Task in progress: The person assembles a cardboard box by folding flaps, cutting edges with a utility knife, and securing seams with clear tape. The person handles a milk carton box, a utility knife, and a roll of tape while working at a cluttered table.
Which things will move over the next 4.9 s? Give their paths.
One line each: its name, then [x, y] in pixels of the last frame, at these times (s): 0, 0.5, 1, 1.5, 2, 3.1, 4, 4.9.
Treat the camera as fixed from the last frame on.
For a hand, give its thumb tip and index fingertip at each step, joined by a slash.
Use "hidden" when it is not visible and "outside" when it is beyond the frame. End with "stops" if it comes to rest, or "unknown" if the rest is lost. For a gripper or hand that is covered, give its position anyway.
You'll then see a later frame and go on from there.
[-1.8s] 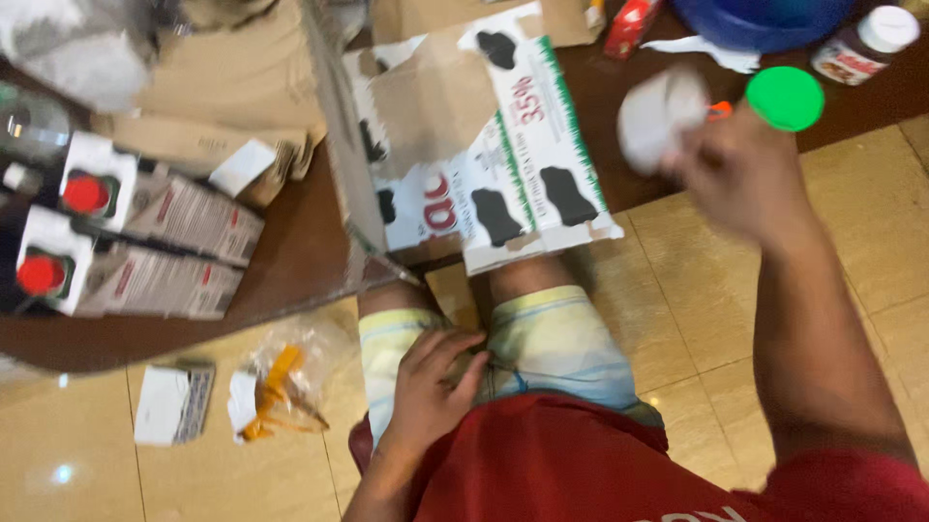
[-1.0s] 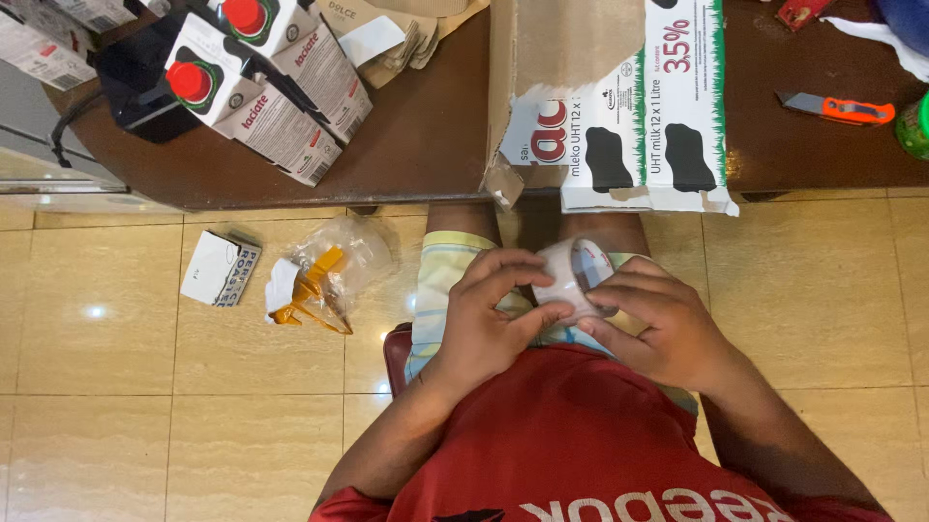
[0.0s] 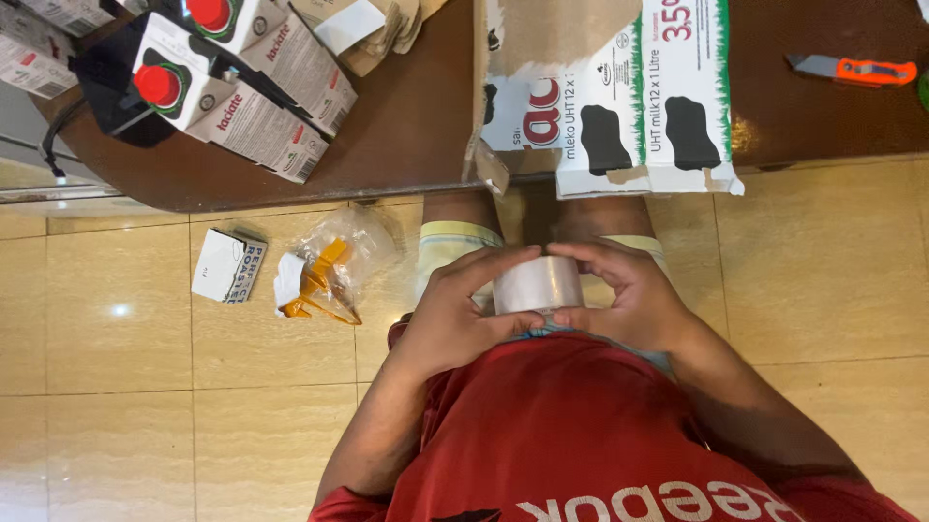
roll of clear tape: [537, 287] [530, 291] [502, 284] [490, 272] [491, 255] [500, 272] [494, 276] [458, 301]
left hand: [538, 328]/[534, 251] [538, 336]/[532, 251] [504, 333]/[493, 253] [475, 314]/[467, 268] [461, 286]/[453, 255] [455, 281]/[455, 254] [455, 291]/[449, 270] [476, 354]/[459, 262]
right hand: [561, 323]/[552, 251] [553, 327]/[548, 261] [519, 320]/[520, 253] [495, 316]/[498, 247] [495, 307]/[495, 262] [490, 318]/[496, 259] [484, 329]/[480, 269] [505, 279]/[494, 262]

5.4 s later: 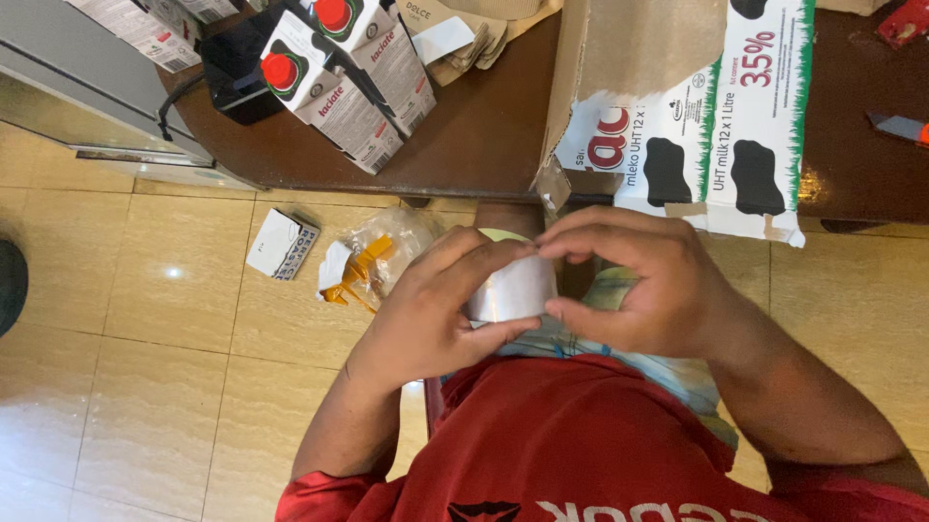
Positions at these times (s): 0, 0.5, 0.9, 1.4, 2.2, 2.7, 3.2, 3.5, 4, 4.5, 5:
roll of clear tape: [511, 287] [512, 268] [511, 267] [510, 272] [510, 277] [508, 274] [509, 267] [511, 262] [512, 262] [513, 261] [523, 270]
left hand: [533, 329]/[526, 248] [534, 307]/[519, 230] [533, 304]/[520, 232] [539, 309]/[519, 244] [543, 317]/[520, 252] [537, 312]/[514, 248] [532, 302]/[519, 240] [533, 302]/[525, 241] [533, 305]/[529, 243] [536, 303]/[531, 242] [544, 318]/[524, 241]
right hand: [553, 307]/[545, 253] [556, 291]/[559, 268] [554, 285]/[558, 273] [553, 287]/[555, 272] [553, 296]/[559, 280] [555, 301]/[557, 275] [558, 285]/[559, 273] [557, 286]/[567, 275] [565, 293]/[569, 277] [561, 282]/[571, 274] [606, 256]/[598, 242]

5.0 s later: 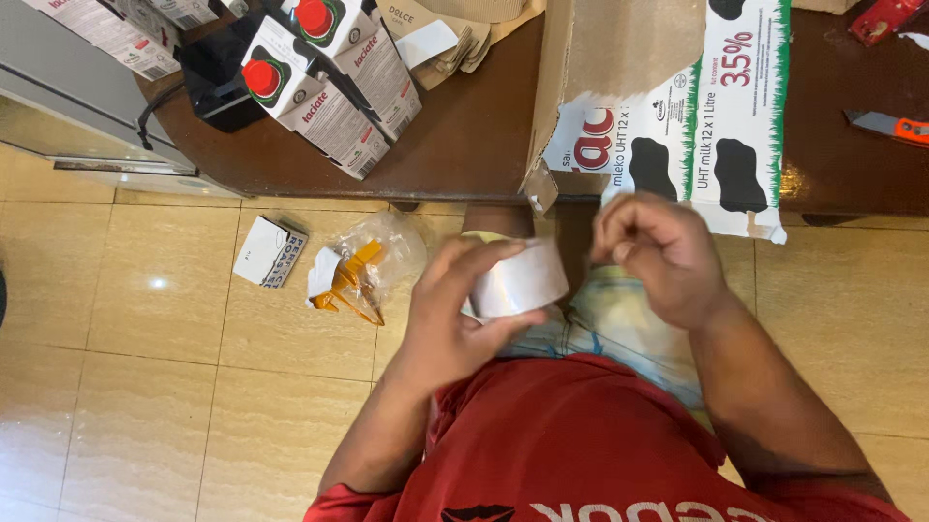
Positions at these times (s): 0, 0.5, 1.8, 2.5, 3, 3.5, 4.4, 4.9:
roll of clear tape: [518, 278] [557, 237] [553, 322] [549, 302] [553, 298] [557, 298] [562, 295] [563, 288]
left hand: [540, 326]/[519, 250] [519, 271]/[507, 226] [459, 236]/[465, 229] [493, 186]/[496, 183] [506, 177]/[509, 173] [510, 175]/[512, 171] [519, 195]/[507, 183] [488, 232]/[485, 208]
right hand: [599, 264]/[591, 250] [539, 290]/[557, 249] [559, 366]/[555, 339] [547, 346]/[542, 320] [543, 342]/[537, 312] [540, 340]/[541, 314] [551, 335]/[551, 310] [556, 329]/[552, 304]

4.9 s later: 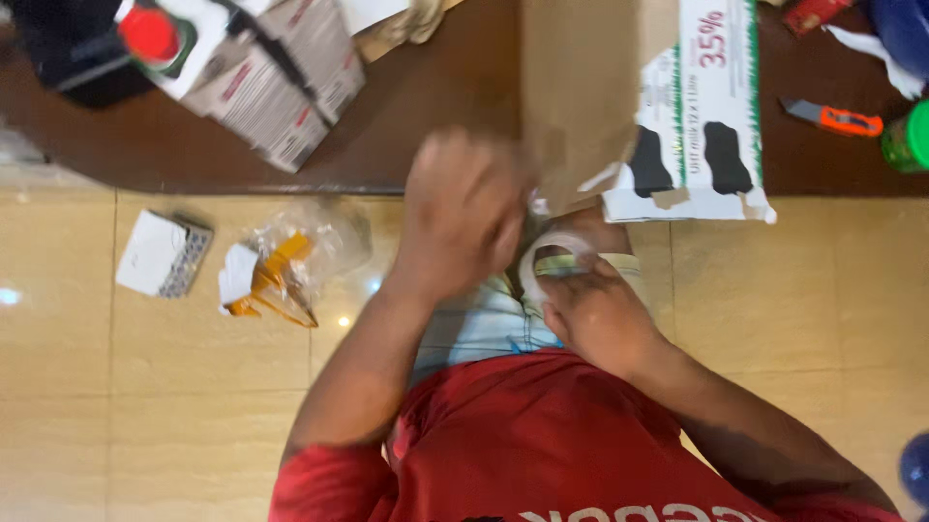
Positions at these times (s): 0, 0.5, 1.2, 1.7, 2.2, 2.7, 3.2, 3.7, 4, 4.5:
roll of clear tape: [557, 267] [552, 268] [551, 264] [519, 281] [514, 282] [521, 274] [556, 271] [560, 267] [566, 255] [562, 244]
cow-print cardboard milk box: [639, 104] [647, 96] [678, 94] [663, 94] [623, 90] [623, 79] [613, 68] [602, 61] [607, 52] [630, 36]
left hand: [504, 202]/[511, 175] [522, 207]/[514, 128] [523, 259]/[501, 192] [509, 268]/[506, 177] [510, 272]/[511, 175] [522, 260]/[515, 167] [544, 259]/[512, 162] [546, 247]/[509, 157] [569, 215]/[636, 169] [646, 197]/[698, 132]
right hand: [546, 310]/[544, 283] [543, 317]/[527, 283] [541, 311]/[530, 278] [784, 227]/[768, 213] [647, 229]/[683, 173] [583, 193]/[620, 169] [588, 187]/[610, 194] [569, 259]/[587, 186] [571, 240]/[588, 182] [579, 234]/[589, 182]

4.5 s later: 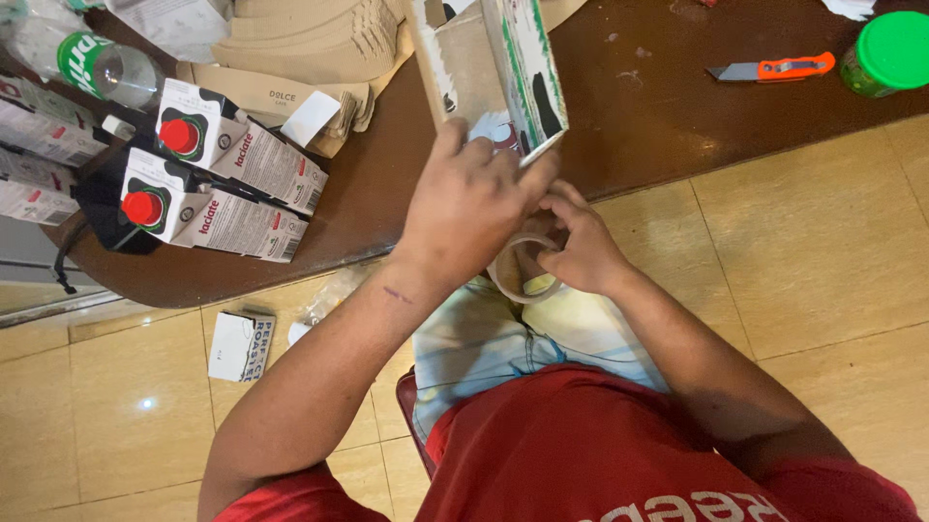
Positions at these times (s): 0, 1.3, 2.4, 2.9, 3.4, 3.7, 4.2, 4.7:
roll of clear tape: [525, 267] [553, 236] [601, 180] [561, 152] [548, 182] stops
cow-print cardboard milk box: [486, 87] [474, 91] [466, 90] [473, 86] [490, 99] [495, 96] [489, 94] [488, 97]
left hand: [540, 214]/[547, 150] [522, 181]/[539, 143] [514, 173]/[532, 161] [517, 175]/[545, 164] [475, 226]/[412, 157] [493, 217]/[440, 171] [475, 214]/[435, 153] [467, 213]/[404, 152]
right hand: [538, 253]/[527, 206] [565, 223]/[543, 203] [613, 167]/[593, 147] [555, 125]/[554, 109] [525, 223]/[545, 121] [504, 220]/[520, 150] [514, 209]/[525, 160] [529, 212]/[528, 146]

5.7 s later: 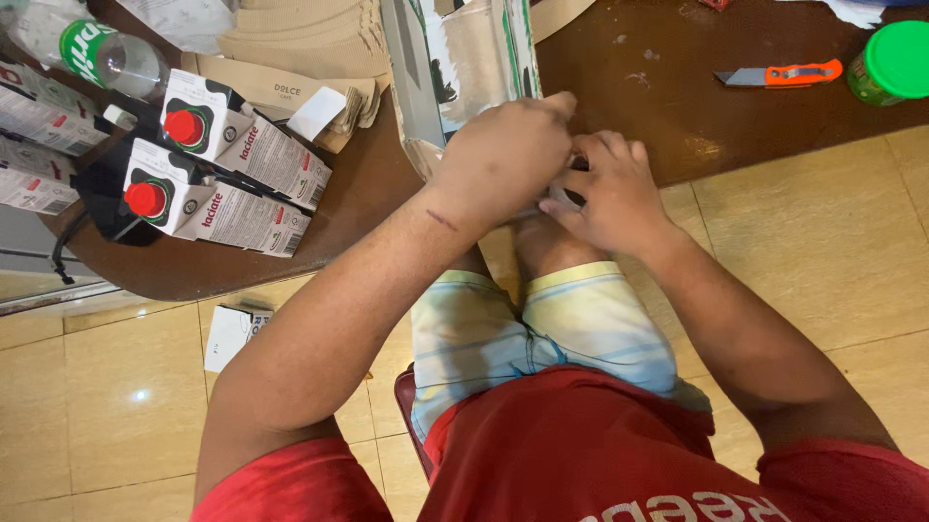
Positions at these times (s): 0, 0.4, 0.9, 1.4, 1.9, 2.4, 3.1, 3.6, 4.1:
roll of clear tape: [572, 186] [573, 194] [573, 198] [581, 182] [575, 165] [567, 145] [504, 210] [458, 258] [453, 270]
cow-print cardboard milk box: [467, 80] [470, 82] [471, 78] [471, 76] [482, 75] [465, 31] [472, 96] [401, 104] [411, 104]
left hand: [545, 158]/[543, 151] [552, 159]/[545, 154] [548, 156]/[544, 149] [545, 160]/[541, 155] [551, 163]/[558, 149] [521, 154]/[530, 121] [463, 170]/[444, 129] [351, 231]/[275, 193] [440, 218]/[306, 185]
right hand: [549, 210]/[554, 185] [552, 221]/[556, 196] [554, 220]/[563, 197] [560, 201]/[574, 180] [556, 177]/[560, 130] [556, 184]/[563, 79] [510, 175]/[536, 148] [500, 253]/[503, 203] [478, 307]/[474, 271]

